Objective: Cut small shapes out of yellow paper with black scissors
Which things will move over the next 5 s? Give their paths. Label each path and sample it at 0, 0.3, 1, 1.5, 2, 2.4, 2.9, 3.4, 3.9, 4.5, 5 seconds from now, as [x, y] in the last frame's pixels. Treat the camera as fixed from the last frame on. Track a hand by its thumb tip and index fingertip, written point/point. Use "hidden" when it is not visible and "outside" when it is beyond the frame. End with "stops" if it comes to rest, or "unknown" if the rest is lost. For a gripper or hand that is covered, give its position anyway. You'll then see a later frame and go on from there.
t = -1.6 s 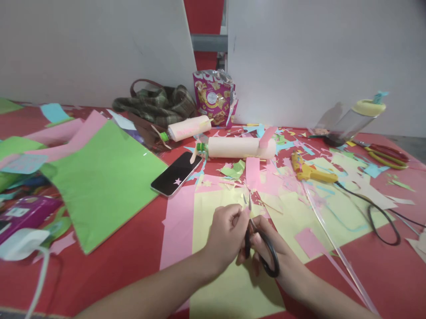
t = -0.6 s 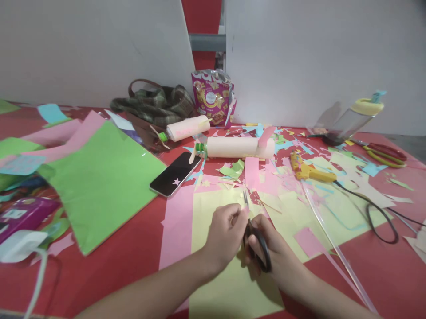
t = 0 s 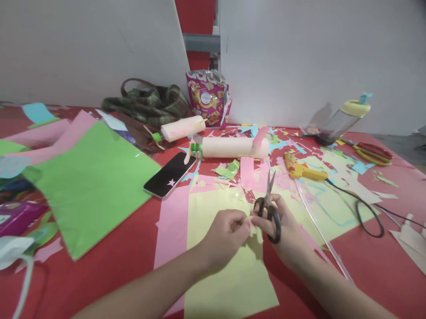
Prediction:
black-handled scissors: [268, 206] [265, 207] [266, 207] [265, 208] [264, 208] [262, 206] [263, 205] [262, 212] stops
small yellow and pink paper piece: [251, 220] [252, 223] [249, 218] [251, 218] [248, 208] [240, 178] [244, 172] [247, 184] [248, 188] stops
left hand: [250, 223]/[239, 238] [250, 227]/[240, 240] [244, 211]/[241, 222] [251, 217]/[241, 235] [246, 207]/[242, 223] [242, 179]/[236, 192] [243, 171]/[238, 185] [249, 184]/[241, 198] [246, 188]/[241, 203] stops
right hand: [253, 216]/[269, 208] [252, 222]/[266, 210] [252, 217]/[267, 209] [251, 219]/[266, 211] [252, 218]/[265, 211] [258, 212]/[265, 210] [271, 209]/[267, 210] [271, 222]/[264, 218] stops

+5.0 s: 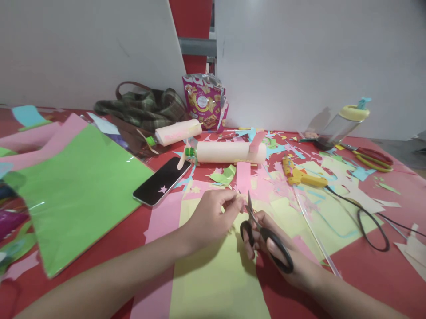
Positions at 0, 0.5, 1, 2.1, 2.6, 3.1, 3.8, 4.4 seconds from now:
small yellow and pink paper piece: [242, 198] [242, 197] [242, 198] [243, 201] [242, 201] [243, 200] [244, 204] [244, 206]
left hand: [242, 199]/[236, 216] [242, 199]/[235, 217] [243, 199]/[236, 217] [244, 201]/[238, 220] [244, 201]/[238, 220] [245, 201]/[242, 219] [245, 203]/[240, 222] [247, 207]/[239, 227]

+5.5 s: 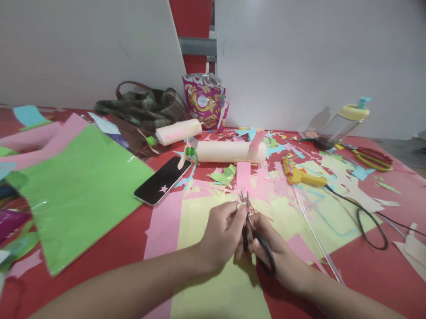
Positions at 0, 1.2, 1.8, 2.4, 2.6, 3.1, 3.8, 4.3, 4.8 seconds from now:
black-handled scissors: [251, 228] [251, 228] [268, 211] [271, 212] [270, 212] [270, 211] [257, 216] [253, 220] [255, 221]
small yellow and pink paper piece: [244, 207] [245, 207] [249, 214] [255, 226] [253, 225] [253, 221] [245, 204] [239, 194] [241, 198]
left hand: [247, 209]/[241, 228] [247, 210]/[244, 229] [252, 213]/[245, 232] [259, 228]/[255, 251] [254, 225]/[247, 241] [251, 215]/[249, 233] [247, 204]/[239, 219] [241, 193]/[231, 206] [243, 199]/[233, 212]
right hand: [253, 238]/[253, 238] [253, 238]/[253, 240] [257, 221]/[263, 217] [255, 227]/[264, 215] [254, 227]/[264, 216] [255, 225]/[266, 214] [253, 225]/[259, 223] [266, 232]/[258, 230] [266, 233]/[259, 230]

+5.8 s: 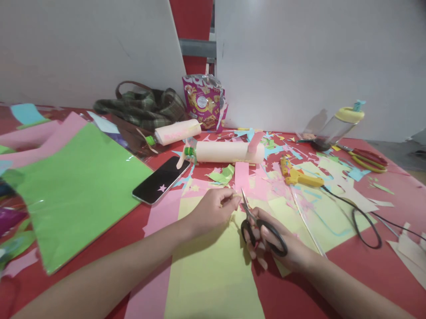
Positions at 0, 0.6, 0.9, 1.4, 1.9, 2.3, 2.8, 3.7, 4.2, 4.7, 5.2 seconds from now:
black-handled scissors: [252, 219] [251, 219] [252, 218] [252, 219] [251, 219] [250, 221] [247, 225] [248, 227] [247, 226] [248, 221] [268, 206]
small yellow and pink paper piece: [239, 198] [238, 197] [238, 197] [238, 197] [238, 198] [240, 202] [240, 204] [241, 205] [241, 205] [241, 205] [250, 216]
left hand: [240, 198]/[228, 210] [240, 197]/[229, 210] [241, 197]/[229, 209] [241, 198]/[229, 211] [242, 198]/[232, 212] [243, 199]/[238, 216] [242, 206]/[241, 222] [245, 208]/[238, 224] [245, 208]/[238, 223] [242, 207]/[238, 223] [253, 217]/[241, 232]
right hand: [263, 229]/[257, 228] [262, 227]/[257, 229] [262, 227]/[257, 227] [262, 227]/[256, 227] [260, 228]/[257, 229] [259, 229]/[252, 230] [249, 231]/[252, 237] [251, 237]/[247, 238] [248, 239]/[247, 239] [250, 231]/[251, 229] [256, 219]/[266, 210]

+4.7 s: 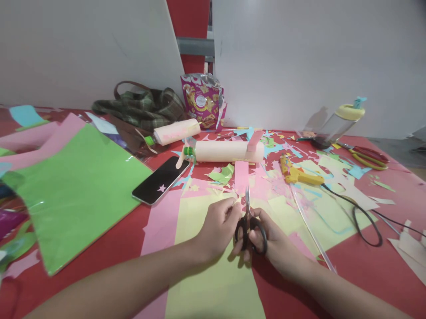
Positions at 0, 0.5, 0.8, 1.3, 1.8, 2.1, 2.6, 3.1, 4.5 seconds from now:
black-handled scissors: [248, 221] [267, 205] [267, 206] [266, 207] [269, 206] [266, 205] [257, 213] [257, 217] [254, 218]
small yellow and pink paper piece: [241, 205] [250, 215] [251, 224] [251, 221] [253, 218] [251, 216] [234, 183] [239, 194] [237, 197]
left hand: [242, 207]/[238, 222] [253, 216]/[241, 231] [254, 224]/[249, 243] [250, 218]/[245, 235] [251, 219]/[249, 235] [252, 214]/[245, 233] [236, 186]/[227, 201] [242, 195]/[231, 209] [239, 198]/[230, 210]
right hand: [250, 230]/[251, 228] [256, 218]/[266, 209] [253, 224]/[267, 210] [253, 226]/[267, 214] [255, 221]/[270, 211] [255, 220]/[267, 211] [271, 222]/[264, 223] [271, 230]/[264, 229] [267, 230]/[262, 229]

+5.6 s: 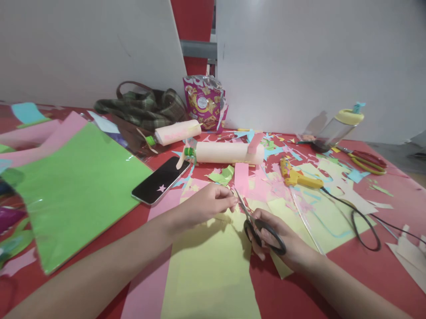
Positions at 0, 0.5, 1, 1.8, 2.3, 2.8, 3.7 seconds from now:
black-handled scissors: [252, 221] [252, 219] [251, 219] [249, 221] [249, 222] [257, 213] [269, 211]
small yellow and pink paper piece: [237, 198] [239, 200] [241, 200] [241, 202] [241, 202] [243, 204] [253, 229]
left hand: [239, 200]/[231, 212] [242, 199]/[236, 214] [243, 201]/[241, 216] [243, 202]/[239, 219] [243, 201]/[239, 218] [246, 203]/[241, 221] [256, 230]/[243, 243]
right hand: [261, 233]/[258, 230] [264, 232]/[258, 231] [262, 229]/[258, 230] [256, 231]/[254, 233] [255, 232]/[255, 231] [258, 233]/[261, 220] [254, 229]/[267, 209]

